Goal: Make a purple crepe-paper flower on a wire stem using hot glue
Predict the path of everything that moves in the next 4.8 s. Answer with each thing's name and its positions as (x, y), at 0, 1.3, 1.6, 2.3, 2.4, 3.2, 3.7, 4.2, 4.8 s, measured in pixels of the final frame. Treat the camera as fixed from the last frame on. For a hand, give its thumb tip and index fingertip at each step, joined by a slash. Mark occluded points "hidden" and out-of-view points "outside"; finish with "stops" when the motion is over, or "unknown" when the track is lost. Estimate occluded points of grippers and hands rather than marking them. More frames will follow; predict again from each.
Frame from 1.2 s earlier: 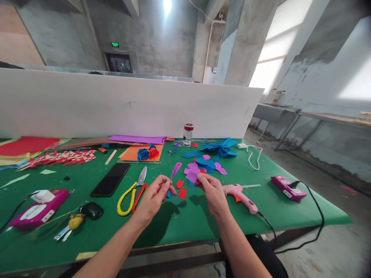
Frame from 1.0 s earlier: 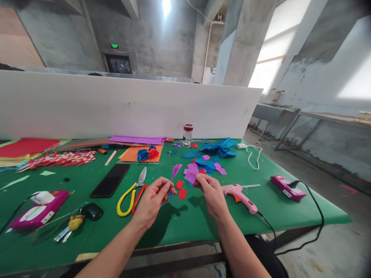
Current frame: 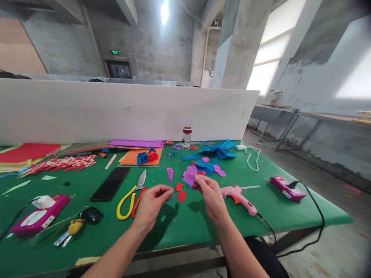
purple paper flower bud on wire stem: (170, 175) (174, 181) (173, 181) (172, 182) stops
purple crepe-paper petal: (190, 177) (181, 180) (180, 181) (179, 181) stops
left hand: (174, 191)/(173, 191) (180, 196)/(178, 196) stops
right hand: (195, 176)/(194, 186) (186, 181)/(185, 194) (185, 182)/(184, 195) (185, 183)/(182, 195) (184, 183)/(181, 196) (179, 184)/(173, 183) (178, 185)/(174, 189) (178, 186)/(174, 189) (173, 191)/(172, 189)

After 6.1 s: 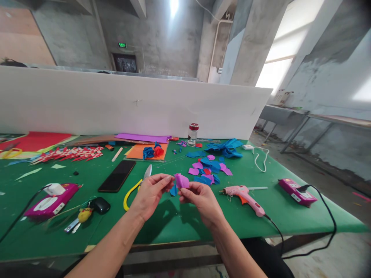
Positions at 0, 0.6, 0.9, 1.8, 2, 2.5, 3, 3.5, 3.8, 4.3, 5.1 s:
purple paper flower bud on wire stem: (179, 182) (178, 182) (180, 182) (178, 180) (176, 178) (175, 180) (167, 195) (175, 181) (176, 179) stops
purple crepe-paper petal: (183, 181) (182, 180) (182, 180) (180, 179) (178, 177) (176, 179) (168, 193) (176, 181) (176, 179) stops
left hand: (175, 179)/(175, 181) (176, 181)/(178, 173) (180, 188)/(184, 184) (181, 186)/(181, 184) (180, 183)/(179, 182) (176, 189)/(179, 179) (169, 181)/(168, 189) (166, 175)/(167, 174) (182, 187)/(182, 183) (182, 185)/(181, 181) (182, 186)/(181, 185)
right hand: (180, 188)/(179, 190) (179, 191)/(176, 193) (181, 191)/(178, 192) (179, 190)/(178, 190) (179, 187)/(180, 184) (179, 188)/(179, 188) (174, 200)/(174, 199) (181, 189)/(181, 190) (181, 187)/(181, 188) stops

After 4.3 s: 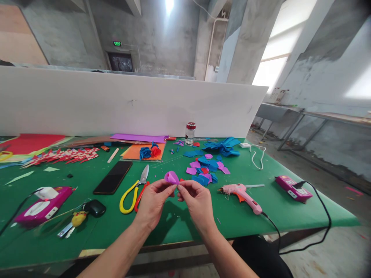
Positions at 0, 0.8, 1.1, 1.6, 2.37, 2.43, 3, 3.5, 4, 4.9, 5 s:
purple paper flower bud on wire stem: (172, 178) (172, 178) (174, 177) (174, 178) (179, 181) (180, 180) (179, 178) stops
purple crepe-paper petal: (172, 178) (173, 178) (174, 177) (174, 177) (181, 180) (182, 179) (184, 178) stops
left hand: (179, 186)/(177, 182) (178, 186)/(177, 185) (178, 186)/(176, 182) (178, 187)/(178, 184) (182, 191)/(181, 187) (183, 194)/(181, 187) (184, 190)/(180, 191) stops
right hand: (178, 186)/(177, 186) (179, 187)/(179, 188) (178, 186)/(177, 184) (178, 187)/(181, 184) (185, 182)/(180, 185) (185, 182)/(181, 185) (186, 181)/(182, 185) stops

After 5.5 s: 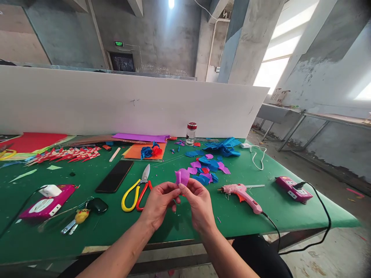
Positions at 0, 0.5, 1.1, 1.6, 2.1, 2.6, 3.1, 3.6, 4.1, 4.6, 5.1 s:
purple crepe-paper petal: (184, 177) (182, 177) (179, 179) (177, 177) (176, 173) (175, 176) stops
pink hot glue gun: (242, 193) (242, 193) (242, 193) (242, 193) (242, 193) (242, 191) (215, 184) (209, 185) stops
left hand: (184, 189)/(181, 190) (177, 183)/(177, 184) stops
right hand: (182, 184)/(180, 180) (180, 184)/(183, 181) (177, 187)/(180, 184) (177, 187)/(177, 187) (241, 187)/(242, 185) (247, 195)/(249, 199) (219, 195)/(219, 192) (211, 198)/(214, 190) (209, 199)/(211, 189) stops

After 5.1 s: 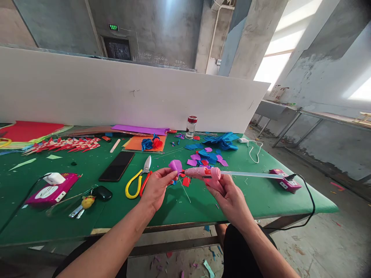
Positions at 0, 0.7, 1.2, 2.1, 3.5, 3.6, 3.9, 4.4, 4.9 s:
pink hot glue gun: (209, 175) (209, 174) (211, 171) (240, 177) stops
right hand: (210, 187)/(210, 179) (210, 186)/(210, 179) (212, 180)/(212, 178) (242, 180)/(242, 183) (176, 175)/(176, 171) (176, 174)/(176, 172) (177, 173)/(177, 174) (180, 171)/(178, 172) (180, 172)/(179, 173)

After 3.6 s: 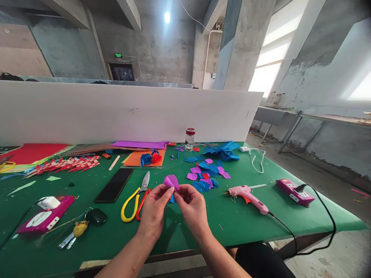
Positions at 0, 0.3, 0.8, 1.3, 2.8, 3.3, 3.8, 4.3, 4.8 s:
purple paper flower bud on wire stem: (170, 183) (170, 184) (174, 182) (173, 183) (170, 184) (171, 194) (178, 186) stops
purple crepe-paper petal: (172, 181) (171, 183) (174, 181) (173, 182) (170, 184) (171, 194) (178, 186) stops
left hand: (175, 188)/(172, 187) (175, 188)/(172, 190) (175, 190)/(177, 185) (177, 189)/(176, 187) (179, 192)/(178, 190) (173, 195)/(174, 195) (178, 195)/(176, 189) (178, 201)/(178, 204) (176, 196)/(176, 203)
right hand: (174, 193)/(174, 190) (175, 192)/(175, 193) (178, 190)/(176, 191) (178, 191)/(177, 192) (176, 193)/(179, 193) (179, 194)/(176, 191) (174, 197)/(173, 196) (170, 206)/(168, 208) (172, 208)/(169, 208)

